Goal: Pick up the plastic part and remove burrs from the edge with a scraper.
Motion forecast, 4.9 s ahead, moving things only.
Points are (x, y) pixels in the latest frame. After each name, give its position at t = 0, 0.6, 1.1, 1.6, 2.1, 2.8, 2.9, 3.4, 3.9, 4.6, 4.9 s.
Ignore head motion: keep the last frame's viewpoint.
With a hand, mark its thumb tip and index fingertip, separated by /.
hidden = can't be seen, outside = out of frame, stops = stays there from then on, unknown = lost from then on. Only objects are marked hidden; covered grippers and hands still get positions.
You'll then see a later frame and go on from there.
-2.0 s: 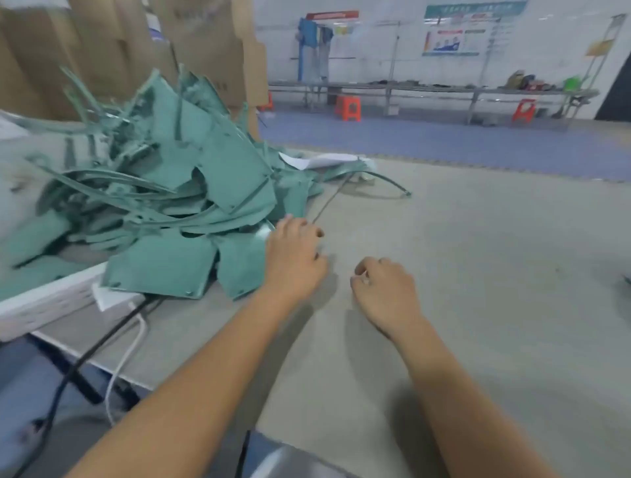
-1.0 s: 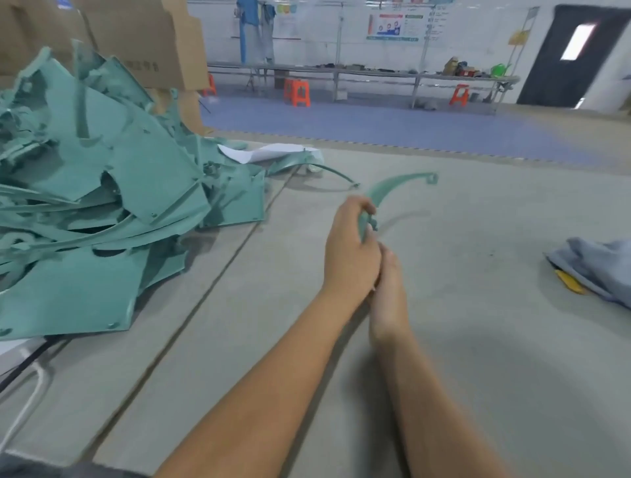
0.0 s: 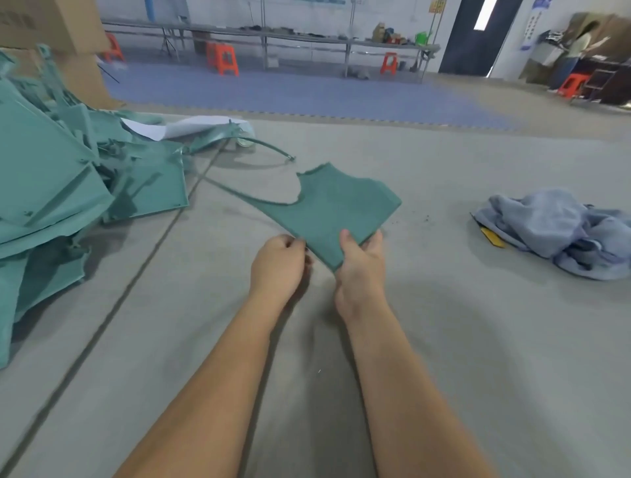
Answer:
green plastic part: (335, 210) (337, 219) (328, 207) (310, 200) (309, 196) (305, 187) (302, 187) (303, 186) (300, 184) (295, 182) (292, 178)
yellow-handled scraper blade: (490, 236) (490, 236) (490, 236) (490, 236) (486, 230) (460, 200) (424, 195) (532, 226) (383, 191) (345, 225) (331, 219)
blue-grey cloth: (557, 230) (557, 230) (557, 230) (557, 230) (557, 230) (557, 230) (557, 230) (574, 217) (426, 198) (423, 208) (423, 208)
left hand: (302, 238)/(309, 253) (281, 232)/(282, 240) (323, 278)/(333, 245) (326, 264)/(327, 256) (326, 261)/(327, 254) (325, 248)/(325, 243) (321, 246)/(322, 242) (322, 246)/(323, 243) (321, 245)/(323, 241) (298, 247)/(309, 247) (296, 239)/(307, 245)
right hand: (337, 231)/(346, 220) (374, 215)/(357, 209) (333, 247)/(343, 225) (365, 223)/(366, 210) (493, 238)/(504, 234) (468, 206)/(457, 210) (427, 208)/(421, 209) (531, 236)/(530, 241) (380, 203)/(382, 216) (341, 241)/(346, 242) (335, 216)/(314, 236)

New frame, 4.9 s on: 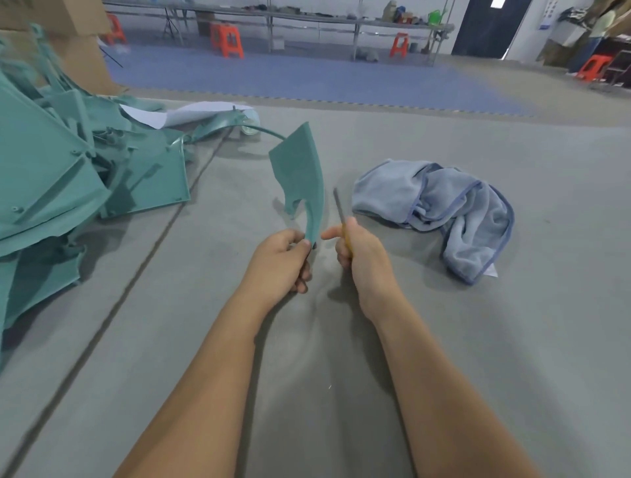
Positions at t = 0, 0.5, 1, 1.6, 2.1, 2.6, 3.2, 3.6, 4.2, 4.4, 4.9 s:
green plastic part: (300, 173) (309, 176) (317, 176) (324, 178) (331, 178) (342, 193) (351, 200) (344, 191) (358, 194) (360, 191) (355, 203)
yellow-handled scraper blade: (344, 223) (334, 238) (322, 256) (328, 237) (336, 234) (360, 226) (383, 224) (340, 237) (327, 240) (350, 221) (384, 213)
left hand: (304, 240)/(316, 247) (296, 232)/(310, 246) (298, 245)/(310, 259) (294, 247)/(305, 263) (297, 247)/(307, 267) (289, 255)/(300, 277) (287, 259)/(299, 276) (302, 238)/(316, 212) (304, 240)/(313, 230) (301, 244)/(309, 226) (304, 242)/(302, 242)
right hand: (347, 216)/(323, 238) (345, 222)/(322, 235) (322, 241)/(315, 261) (332, 233)/(328, 249) (339, 228)/(335, 244) (359, 221)/(353, 233) (379, 218)/(377, 228) (337, 226)/(337, 244) (330, 229)/(334, 254) (352, 216)/(355, 241) (363, 204)/(383, 228)

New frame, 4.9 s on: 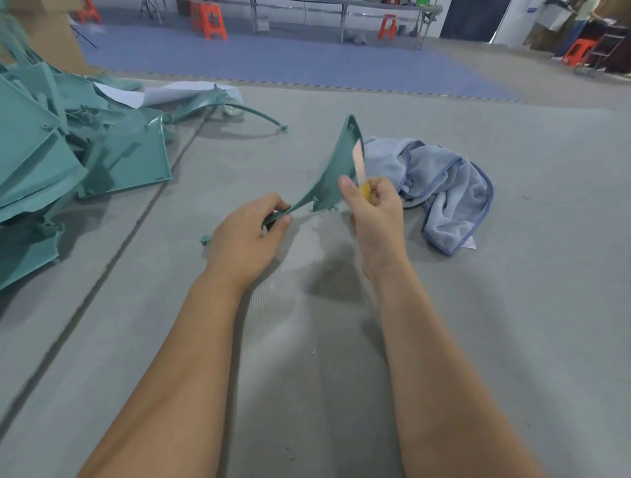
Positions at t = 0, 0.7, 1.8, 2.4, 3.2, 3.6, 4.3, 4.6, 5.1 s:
green plastic part: (337, 175) (325, 181) (323, 180) (333, 166) (326, 180) (331, 165) (338, 165) (330, 184) (336, 171)
yellow-handled scraper blade: (362, 177) (355, 128) (346, 190) (300, 203) (351, 172) (309, 193) (313, 188) (360, 164) (294, 209)
left hand: (288, 216)/(286, 216) (274, 215)/(280, 216) (280, 208)/(278, 216) (281, 206)/(280, 212) (280, 208)/(277, 215) (280, 208)/(276, 216) (285, 217)/(277, 228) (285, 219)/(275, 230) (278, 212)/(276, 219)
right hand: (345, 176)/(364, 199) (357, 133)/(342, 151) (347, 178)/(332, 191) (303, 196)/(303, 215) (359, 170)/(356, 193) (315, 188)/(313, 204) (321, 183)/(322, 207) (372, 166)/(368, 194) (292, 208)/(299, 220)

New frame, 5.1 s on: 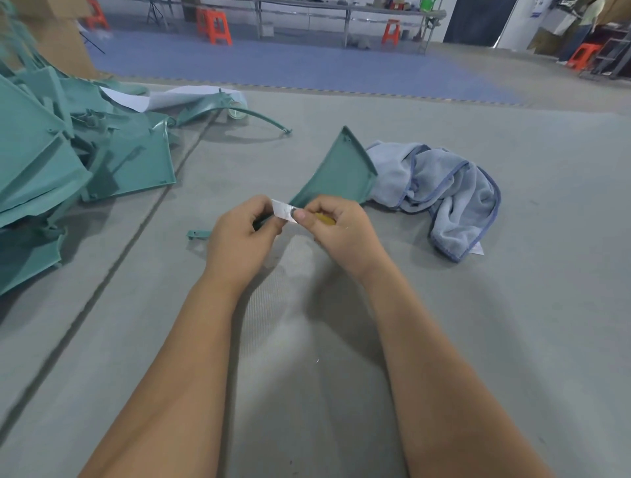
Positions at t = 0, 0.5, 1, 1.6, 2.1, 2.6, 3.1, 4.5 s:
green plastic part: (340, 175) (327, 196) (342, 173) (334, 195) (334, 194) (332, 196) stops
yellow-handled scraper blade: (298, 214) (331, 167) (303, 191) (355, 165) (369, 138) (348, 139) (343, 146) (338, 156)
left hand: (282, 217)/(280, 224) (291, 208)/(296, 222) (292, 209)/(286, 216) (288, 207)/(265, 231) (287, 204)/(284, 209) (286, 205)/(281, 219) (286, 205)/(282, 220) (286, 206)/(279, 224)
right hand: (295, 213)/(303, 226) (335, 167)/(347, 198) (309, 186)/(326, 216) (362, 154)/(362, 183) (375, 135)/(370, 146) (356, 138)/(350, 150) (349, 147)/(345, 161) (346, 157)/(342, 173)

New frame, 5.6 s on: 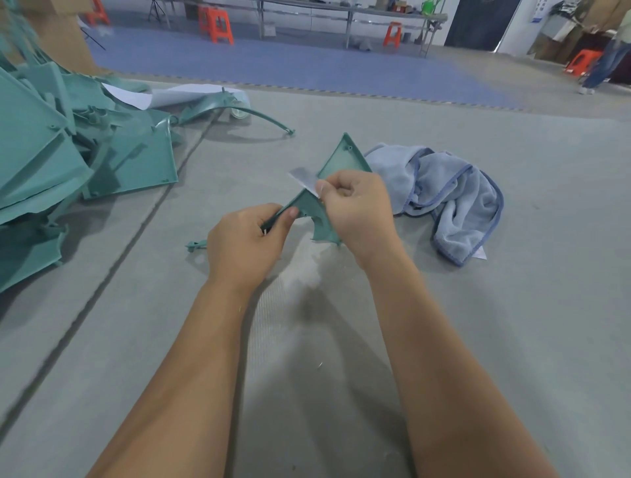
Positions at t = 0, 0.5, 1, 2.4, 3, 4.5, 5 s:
green plastic part: (333, 172) (337, 182) (339, 205) (288, 201) (272, 185) (285, 182) (289, 182)
yellow-handled scraper blade: (311, 184) (383, 166) hidden (341, 220) (326, 215) (302, 211) (283, 232)
left hand: (291, 205)/(275, 230) (286, 199)/(293, 189) (299, 238)/(304, 223) (261, 209)/(266, 206) (283, 216)/(279, 193) (269, 210)/(283, 201) (272, 214)/(287, 204)
right hand: (321, 183)/(321, 203) (382, 160)/(375, 166) (366, 192)/(370, 193) (333, 218)/(324, 227) (325, 193)/(314, 217) (308, 213)/(315, 239) (291, 230)/(299, 252)

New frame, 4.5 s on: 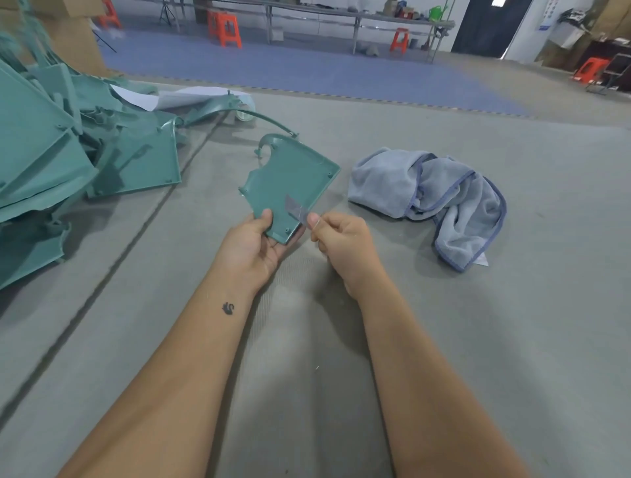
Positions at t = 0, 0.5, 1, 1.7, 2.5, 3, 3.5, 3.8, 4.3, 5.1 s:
green plastic part: (287, 184) (291, 185) (291, 188) (297, 191) (289, 190) (291, 191) (287, 185) (289, 186) (282, 186) (284, 164)
yellow-handled scraper blade: (303, 214) (283, 234) (327, 197) (367, 198) (329, 203) (344, 194) (306, 232) (334, 195) (303, 237) (335, 206)
left hand: (271, 212)/(285, 203) (273, 216)/(288, 207) (272, 214)/(286, 207) (275, 214)/(286, 203) (269, 212)/(283, 204) (271, 213)/(284, 205) (265, 212)/(281, 204) (268, 213)/(280, 204) (262, 212)/(274, 200) (266, 201)/(276, 184)
right hand: (309, 215)/(315, 242) (292, 232)/(300, 254) (334, 204)/(336, 224) (367, 198)/(361, 203) (330, 210)/(328, 218) (343, 205)/(341, 212) (304, 233)/(302, 237) (336, 205)/(332, 209) (302, 238)/(301, 246) (338, 213)/(339, 226)

